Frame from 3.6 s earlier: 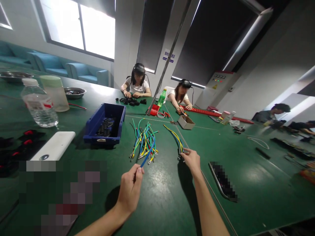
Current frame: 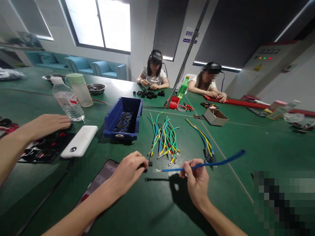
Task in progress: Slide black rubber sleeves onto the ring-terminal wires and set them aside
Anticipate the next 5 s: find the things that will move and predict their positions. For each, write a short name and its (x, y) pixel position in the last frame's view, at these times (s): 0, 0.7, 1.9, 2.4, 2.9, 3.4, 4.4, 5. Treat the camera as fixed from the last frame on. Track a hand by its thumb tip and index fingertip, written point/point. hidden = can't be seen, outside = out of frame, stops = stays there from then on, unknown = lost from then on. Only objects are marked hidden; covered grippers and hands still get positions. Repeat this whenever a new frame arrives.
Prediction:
blue ring-terminal wire: (204, 165) (207, 164) (213, 169) (218, 177) (204, 159) (223, 182) (213, 168) (210, 167)
black rubber sleeve: (149, 164) (149, 165) (150, 164) (152, 168) (154, 169) (152, 174) (157, 172) (156, 178)
left hand: (143, 166)/(147, 170) (145, 167)/(153, 165) (146, 166)/(152, 164) (149, 170)/(155, 168) (150, 171)/(158, 170) (154, 174)/(159, 171) (155, 177)/(163, 174) (157, 179)/(162, 175)

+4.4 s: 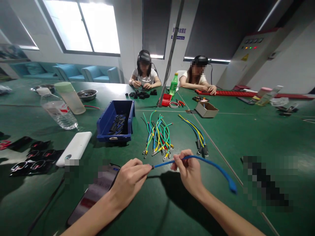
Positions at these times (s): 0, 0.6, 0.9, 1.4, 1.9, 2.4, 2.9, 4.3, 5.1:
blue ring-terminal wire: (199, 157) (197, 156) (192, 156) (205, 169) (203, 174) (204, 157) (204, 157) (214, 172) (215, 174)
black rubber sleeve: (149, 168) (149, 174) (147, 174) (148, 173) (148, 176) (154, 176) (156, 175) (158, 174) (159, 175)
left hand: (148, 173)/(155, 170) (150, 175)/(155, 171) (149, 174)/(157, 172) (150, 175)/(155, 171) (151, 179)/(156, 171) (156, 181)/(159, 175) (152, 179)/(160, 171) (152, 178)/(159, 176) (154, 179)/(159, 176)
right hand: (175, 157)/(180, 160) (175, 158)/(179, 160) (174, 158)/(178, 161) (165, 162)/(166, 165) (166, 160)/(166, 165) (168, 158)/(170, 163) (169, 157)/(171, 162) stops

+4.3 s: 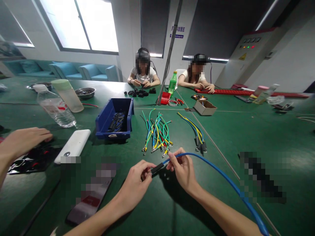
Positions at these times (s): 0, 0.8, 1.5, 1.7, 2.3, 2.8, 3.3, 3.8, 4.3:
blue ring-terminal wire: (213, 166) (216, 168) (219, 172) (215, 164) (168, 129) (175, 132) (173, 146) (185, 146) (200, 118)
black rubber sleeve: (157, 168) (158, 170) (159, 170) (160, 170) (159, 172) (157, 167) (163, 177) (174, 183) (201, 152)
left hand: (152, 173)/(158, 170) (153, 174)/(158, 171) (155, 173)/(159, 173) (158, 175)/(161, 173) (162, 174)/(164, 173) (159, 173)/(159, 168) (160, 183)/(162, 179) (157, 187)/(167, 186) (157, 189)/(167, 191)
right hand: (170, 154)/(171, 159) (171, 153)/(172, 158) (171, 154)/(172, 159) (171, 153)/(172, 158) (159, 162)/(159, 151) (158, 161)/(159, 149) (163, 170)/(166, 155) (171, 175)/(176, 160) (200, 144)/(199, 139)

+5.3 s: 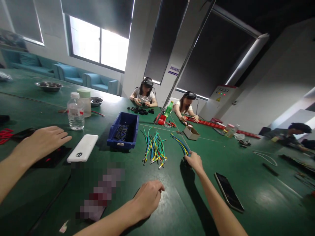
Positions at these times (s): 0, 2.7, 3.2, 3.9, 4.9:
black rubber sleeve: hidden hidden (136, 143) (143, 172) (144, 164)
right hand: (186, 155)/(187, 154) (168, 157)/(165, 159) stops

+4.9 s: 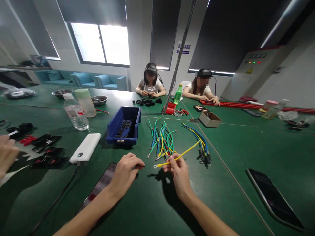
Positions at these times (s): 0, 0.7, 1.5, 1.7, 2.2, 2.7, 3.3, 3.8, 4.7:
yellow ring-terminal wire: (180, 156) (177, 159) (175, 160) stops
black rubber sleeve: (141, 165) (141, 164) (143, 167) (143, 167) (144, 165) (145, 167) stops
left hand: (140, 167)/(145, 168) (141, 165)/(141, 165) (145, 169)/(144, 168) (145, 168)/(143, 170) (146, 168)/(143, 171) (146, 169)/(144, 172) stops
right hand: (170, 156)/(172, 158) (167, 158)/(172, 161) (164, 160)/(171, 162) (164, 161)/(170, 161) (165, 160)/(170, 160) (164, 161)/(169, 161) (164, 162)/(168, 163) (162, 164)/(167, 164) (164, 162)/(168, 163)

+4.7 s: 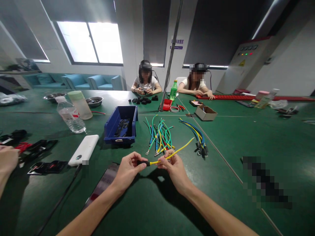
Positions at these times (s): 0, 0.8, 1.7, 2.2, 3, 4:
black rubber sleeve: (144, 163) (145, 166) (148, 165) (148, 165) (152, 162) (153, 160)
left hand: (147, 164)/(142, 161) (146, 168)/(151, 166) (149, 168)/(154, 163) (150, 168)/(153, 164) (149, 166)/(150, 161) (149, 165)/(150, 160)
right hand: (162, 157)/(166, 157) (161, 158)/(165, 157) (160, 160)/(164, 157) (158, 162)/(163, 159) (159, 160)/(166, 158) (160, 158)/(167, 157)

